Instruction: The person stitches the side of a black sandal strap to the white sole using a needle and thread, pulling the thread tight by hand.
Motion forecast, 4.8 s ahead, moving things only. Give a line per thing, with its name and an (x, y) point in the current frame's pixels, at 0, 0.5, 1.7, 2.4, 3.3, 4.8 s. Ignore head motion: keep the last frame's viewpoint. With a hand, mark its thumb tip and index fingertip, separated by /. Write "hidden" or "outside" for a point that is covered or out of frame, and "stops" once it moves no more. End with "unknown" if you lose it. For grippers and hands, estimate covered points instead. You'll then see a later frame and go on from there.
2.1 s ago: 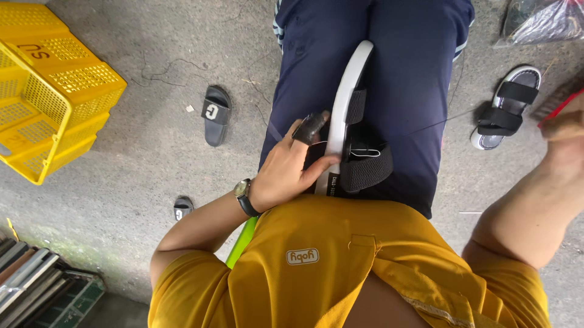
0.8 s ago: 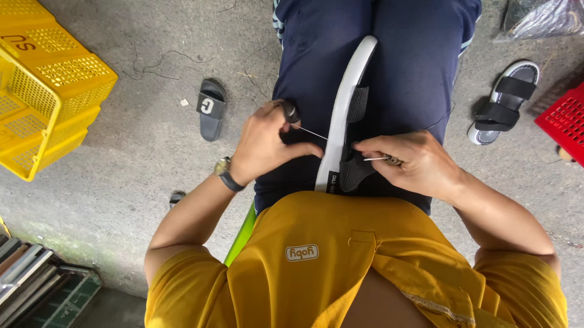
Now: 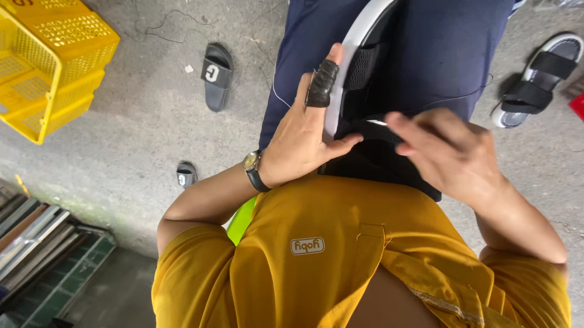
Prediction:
black sandal with white sole: (354, 82) (352, 83) (353, 81) (366, 89) (381, 83) (381, 68)
wooden-handled stitching awl: (383, 124) (359, 132) (367, 114) (381, 117) (418, 120) (408, 111)
white thread: (276, 93) (276, 93) (276, 93) (329, 110) (326, 105) (285, 65)
left hand: (359, 138)/(333, 54) (346, 151)/(329, 62) (333, 146)/(328, 72) (338, 139)/(351, 69) (348, 144)/(343, 79) (390, 128)/(392, 86)
right hand: (403, 143)/(402, 117) (380, 139)/(363, 124) (384, 129)/(375, 110) (399, 138)/(388, 113) (412, 126)/(419, 107) (432, 150)/(410, 107)

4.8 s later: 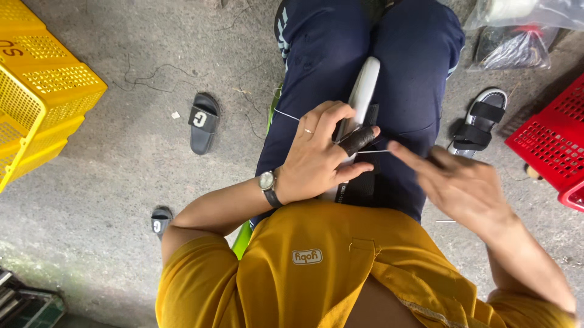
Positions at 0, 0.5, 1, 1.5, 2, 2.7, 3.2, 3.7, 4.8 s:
black sandal with white sole: (361, 118) (359, 112) (357, 111) (357, 110) (355, 113) (344, 133) (354, 129) (354, 129) (346, 121)
wooden-handled stitching awl: (385, 151) (379, 151) (401, 173) (412, 161) (407, 174) (410, 176) (412, 178) (422, 155) (350, 145)
white thread: (288, 116) (293, 116) (294, 117) (294, 117) (300, 120) (316, 148) (336, 120) hidden (291, 116)
black thread: (426, 131) (426, 131) (426, 131) (424, 132) (422, 133) hidden hidden hidden (441, 128)
left hand: (374, 165)/(373, 132) (373, 161)/(353, 159) (354, 154)/(358, 160) (370, 160)/(361, 157) (373, 180)/(365, 175) (334, 171)/(307, 148) (302, 88)/(337, 104) unknown
right hand: (408, 182)/(386, 148) (392, 171)/(381, 143) (398, 181)/(401, 176) (379, 170)/(383, 138) (378, 176)/(378, 172) unknown

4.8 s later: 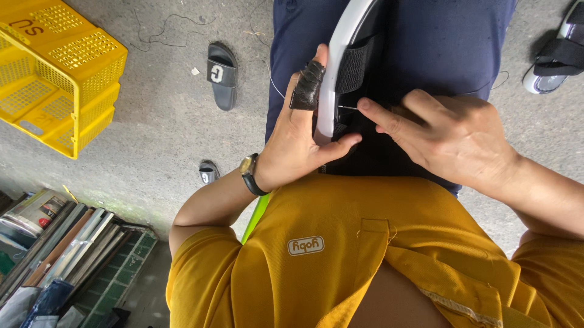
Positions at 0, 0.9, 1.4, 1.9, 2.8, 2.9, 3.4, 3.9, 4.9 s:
black sandal with white sole: (345, 77) (373, 97) (357, 106) (375, 67) (358, 65) (352, 66) (351, 70) (355, 68) (348, 90)
wooden-handled stitching awl: (354, 108) (414, 116) (419, 101) (407, 90) (429, 124) (423, 130) (407, 133) (423, 128) (418, 110)
white thread: (273, 80) (348, 108) (337, 100) (273, 100) (274, 95) (268, 97) (269, 89) (273, 86) (318, 101)
left hand: (357, 139)/(320, 56) (364, 156)/(355, 49) (339, 106)/(336, 89) (386, 129)/(366, 90) (364, 127)/(366, 131) (372, 141)/(356, 135) (367, 132)/(352, 124) (370, 148)/(350, 140) (330, 129)/(294, 123)
right hand: (387, 116)/(363, 103) (403, 121)/(411, 98) (414, 98)/(416, 82) (448, 108)/(421, 87) (397, 128)/(405, 92) (397, 130)/(396, 114) (387, 133)/(384, 120) (382, 134)/(382, 128) (403, 133)/(420, 91)

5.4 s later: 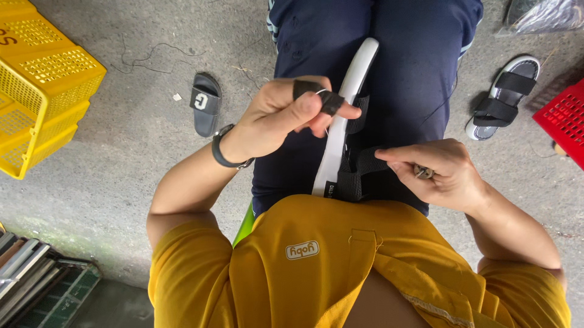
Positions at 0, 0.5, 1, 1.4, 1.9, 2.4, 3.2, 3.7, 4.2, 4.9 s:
black sandal with white sole: (345, 129) (345, 129) (343, 121) (343, 120) (353, 127) (360, 134) (335, 139) (354, 131) (357, 116) (351, 119)
wooden-handled stitching awl: (422, 171) (441, 143) (355, 138) (354, 136) (377, 140) (388, 138) (373, 145) (366, 141) (387, 169) (379, 146)
white thread: (326, 130) (311, 110) (284, 121) (284, 121) (284, 121) (332, 135) (307, 142) (332, 146) (273, 135) (280, 139)
left hand: (314, 98)/(352, 109) (324, 104)/(278, 31) (351, 169)/(326, 94) (352, 167)/(328, 92) (346, 169)/(351, 76) (352, 173)/(345, 109) (308, 146)/(311, 135) (344, 158)/(339, 139) (354, 154)/(340, 161) (359, 165)/(350, 159)
right hand: (392, 162)/(381, 152) (415, 149)/(423, 128) (378, 150)/(364, 136) (380, 147)/(364, 133) (390, 153)/(381, 129) (383, 147)/(397, 123) (363, 146)/(367, 128) (388, 153)/(364, 133) (397, 173)/(390, 155) (387, 159)/(391, 144)

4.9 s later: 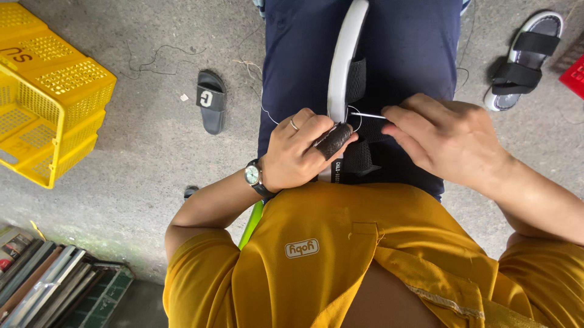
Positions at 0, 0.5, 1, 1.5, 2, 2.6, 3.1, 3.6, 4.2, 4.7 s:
black sandal with white sole: (347, 91) (347, 99) (346, 100) (346, 100) (341, 100) (340, 92) (363, 101) (375, 101) (371, 108) (351, 98)
wooden-handled stitching awl: (379, 117) (436, 110) (402, 129) (442, 120) (363, 106) (358, 103) (379, 96) (395, 97) (385, 101) (390, 105)
white thread: (271, 117) (318, 107) (320, 74) (313, 80) hidden hidden (336, 98) (323, 97) (318, 102) (299, 119)
left hand: (356, 137)/(346, 131) (326, 127)/(303, 125) outside/(318, 15) (331, 30)/(292, 19) (362, 64)/(352, 27) (352, 104)/(345, 21) (352, 138)/(348, 47) (355, 138)/(356, 39) (347, 136)/(353, 24) (318, 133)/(302, 123)
right hand: (388, 129)/(391, 113) (418, 131)/(441, 64) (383, 122)/(370, 112) (421, 121)/(429, 95) (383, 124)/(374, 101) (384, 119)/(366, 100) (396, 118)/(381, 90) (391, 107)/(402, 78) (384, 108)/(383, 79) (379, 116)/(389, 82)

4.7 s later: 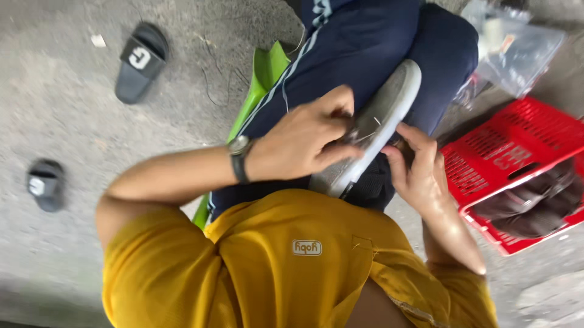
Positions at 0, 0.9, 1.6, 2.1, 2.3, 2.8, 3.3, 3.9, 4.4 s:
black sandal with white sole: (376, 129) (378, 126) (376, 120) (373, 130) (362, 124) (363, 129) (363, 129) (355, 128) (352, 129)
wooden-handled stitching awl: (401, 146) (400, 136) (392, 140) (403, 147) (409, 150) (418, 173) (447, 164) (378, 145) (389, 148)
white thread: (366, 137) (327, 100) (339, 105) (405, 147) (363, 119) (439, 99) (377, 85) (350, 113) (328, 136)
left hand: (366, 154)/(345, 139) (397, 145)/(375, 128) (397, 154)/(364, 152) (380, 159)/(365, 126) (364, 136)/(323, 131) (466, 32)/(453, 61) (402, 56)/outside (404, 98)/(380, 88) (360, 182)/(374, 100)
right hand: (388, 151)/(407, 127) (424, 158)/(411, 130) (400, 154)/(399, 138) unknown

